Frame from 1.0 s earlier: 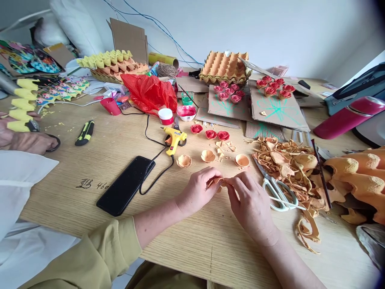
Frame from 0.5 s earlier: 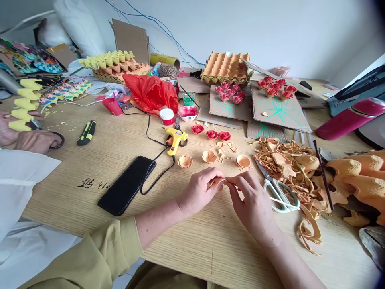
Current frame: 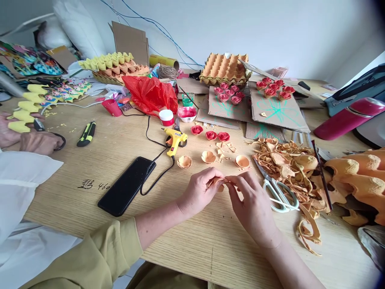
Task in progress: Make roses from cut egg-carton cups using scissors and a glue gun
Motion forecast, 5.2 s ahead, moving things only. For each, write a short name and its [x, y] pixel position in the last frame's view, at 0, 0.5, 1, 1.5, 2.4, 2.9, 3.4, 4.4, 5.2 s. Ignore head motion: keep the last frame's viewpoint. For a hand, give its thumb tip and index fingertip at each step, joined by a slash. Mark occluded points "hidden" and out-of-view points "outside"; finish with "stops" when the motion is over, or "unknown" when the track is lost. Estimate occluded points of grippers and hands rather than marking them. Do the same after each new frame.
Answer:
left hand: [224, 180]/[223, 184] [224, 182]/[225, 184] [224, 183]/[226, 185] [225, 183]/[226, 185] [225, 184]/[225, 185] [221, 185]/[225, 185] [224, 183]/[224, 183] [222, 183]/[224, 183] [218, 180]/[225, 173]

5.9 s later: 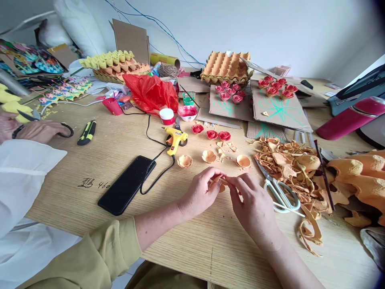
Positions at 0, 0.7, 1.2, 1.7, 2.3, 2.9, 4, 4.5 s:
left hand: [220, 181]/[226, 178] [223, 181]/[223, 182] [225, 180]/[223, 182] [227, 181]/[223, 184] [226, 181]/[225, 183] [226, 181]/[226, 183] [230, 182]/[226, 184] [230, 182]/[225, 184]

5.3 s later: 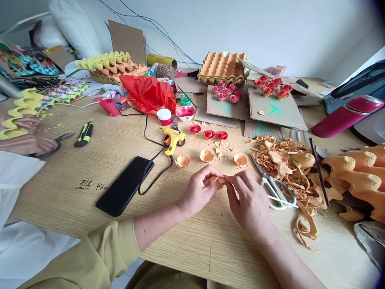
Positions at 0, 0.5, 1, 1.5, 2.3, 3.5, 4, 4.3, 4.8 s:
left hand: [227, 180]/[222, 180] [226, 179]/[221, 180] [222, 186]/[230, 173] [224, 179]/[223, 172] [223, 180]/[224, 177] [222, 180]/[223, 174] [223, 181]/[222, 178] [223, 180]/[221, 177] [222, 179]/[222, 181]
right hand: [228, 182]/[223, 181] [228, 182]/[224, 181] [233, 180]/[227, 174] [234, 180]/[232, 180] [228, 184]/[220, 177] [228, 183]/[222, 180] [228, 185]/[223, 185] [228, 185]/[222, 185] [228, 183]/[223, 181]

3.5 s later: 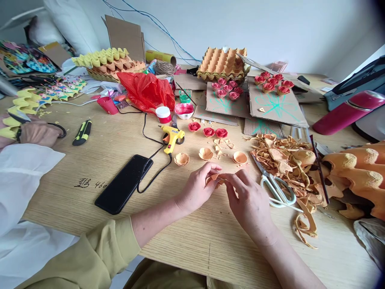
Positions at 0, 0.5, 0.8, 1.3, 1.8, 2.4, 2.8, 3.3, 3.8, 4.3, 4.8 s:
orange egg-carton petal cup: [217, 179] [218, 182] [216, 181] [217, 180] [217, 179] [216, 178] [216, 178] [216, 179] [217, 179] [218, 177] [205, 155]
left hand: [221, 178]/[222, 172] [222, 179]/[221, 176] [222, 178]/[220, 175] [221, 177]/[221, 178] [221, 177]/[222, 179] [223, 177]/[223, 179] [224, 177]/[221, 179] [225, 178]/[220, 178] [227, 178]/[219, 177] [221, 181]/[219, 172] [200, 152]/[201, 152]

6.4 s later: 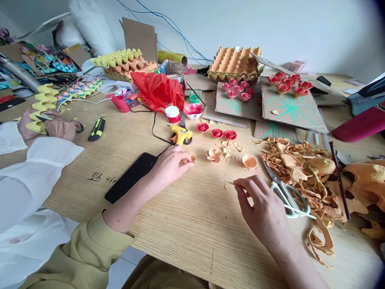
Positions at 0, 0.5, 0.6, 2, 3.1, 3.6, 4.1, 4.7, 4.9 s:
orange egg-carton petal cup: [189, 159] [188, 159] [188, 159] [177, 149] [224, 182] [227, 184] stops
left hand: [191, 164]/[191, 165] [191, 163]/[194, 159] [192, 163]/[193, 159] [185, 150]/[184, 151] [223, 183]/[234, 180] [223, 183]/[237, 180] [234, 183]/[241, 182] [234, 183]/[237, 182] [233, 183]/[235, 181]
right hand: [238, 187]/[234, 188] [238, 189]/[234, 188] [238, 189]/[234, 188] [238, 187]/[235, 187] [237, 187]/[231, 180] [238, 187]/[230, 180] [242, 187]/[234, 181] [237, 186]/[233, 184] [238, 186]/[232, 184]

